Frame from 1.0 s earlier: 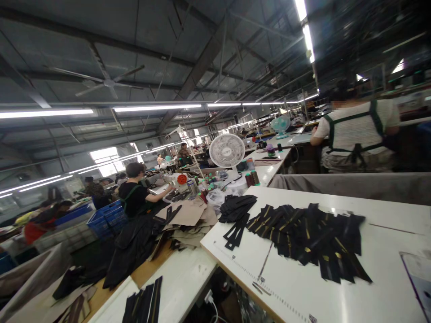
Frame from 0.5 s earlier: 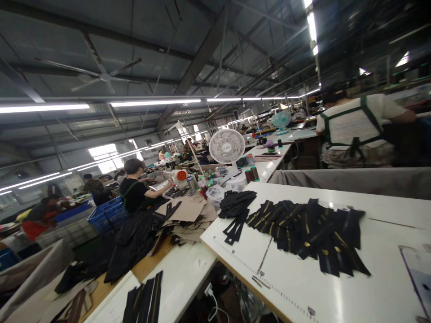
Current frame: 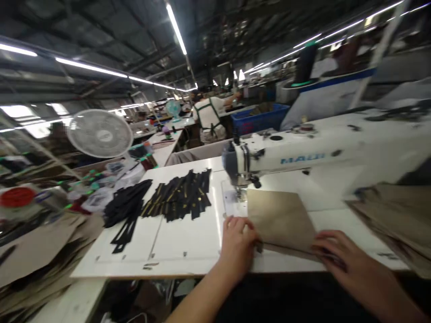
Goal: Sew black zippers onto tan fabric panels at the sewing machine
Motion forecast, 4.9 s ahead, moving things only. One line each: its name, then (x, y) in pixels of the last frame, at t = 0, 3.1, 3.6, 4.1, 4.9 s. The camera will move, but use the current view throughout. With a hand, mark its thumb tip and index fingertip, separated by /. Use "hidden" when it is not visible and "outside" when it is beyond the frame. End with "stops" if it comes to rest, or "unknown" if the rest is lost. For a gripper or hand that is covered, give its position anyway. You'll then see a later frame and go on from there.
tan fabric panel: (279, 221) hidden (297, 232) (295, 229) (290, 226)
black zipper with gold teeth: hidden hidden (189, 198) (221, 226) hidden
small thread snips: hidden hidden (282, 236) (279, 234) (271, 232)
left hand: (255, 238)/(259, 238) (178, 225)/(182, 215) (193, 213)/(190, 208) (220, 230)/(218, 212) unknown

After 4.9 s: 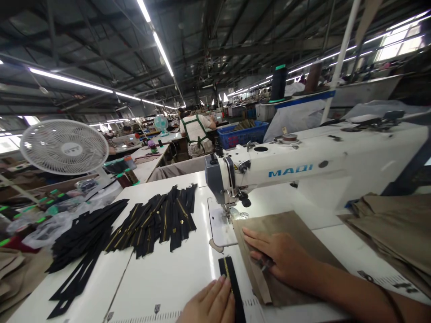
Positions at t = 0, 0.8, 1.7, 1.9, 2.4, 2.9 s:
tan fabric panel: (286, 255) (280, 236) (284, 252) stops
black zipper with gold teeth: hidden (243, 246) (249, 261) stops
small thread snips: (266, 265) (267, 260) (271, 268) (271, 269) (272, 269) (272, 274)
right hand: (257, 251)/(242, 241) (254, 249)/(236, 232) (259, 253)/(241, 239) (259, 257)/(243, 239) (262, 260)/(243, 240) (258, 280)/(242, 241)

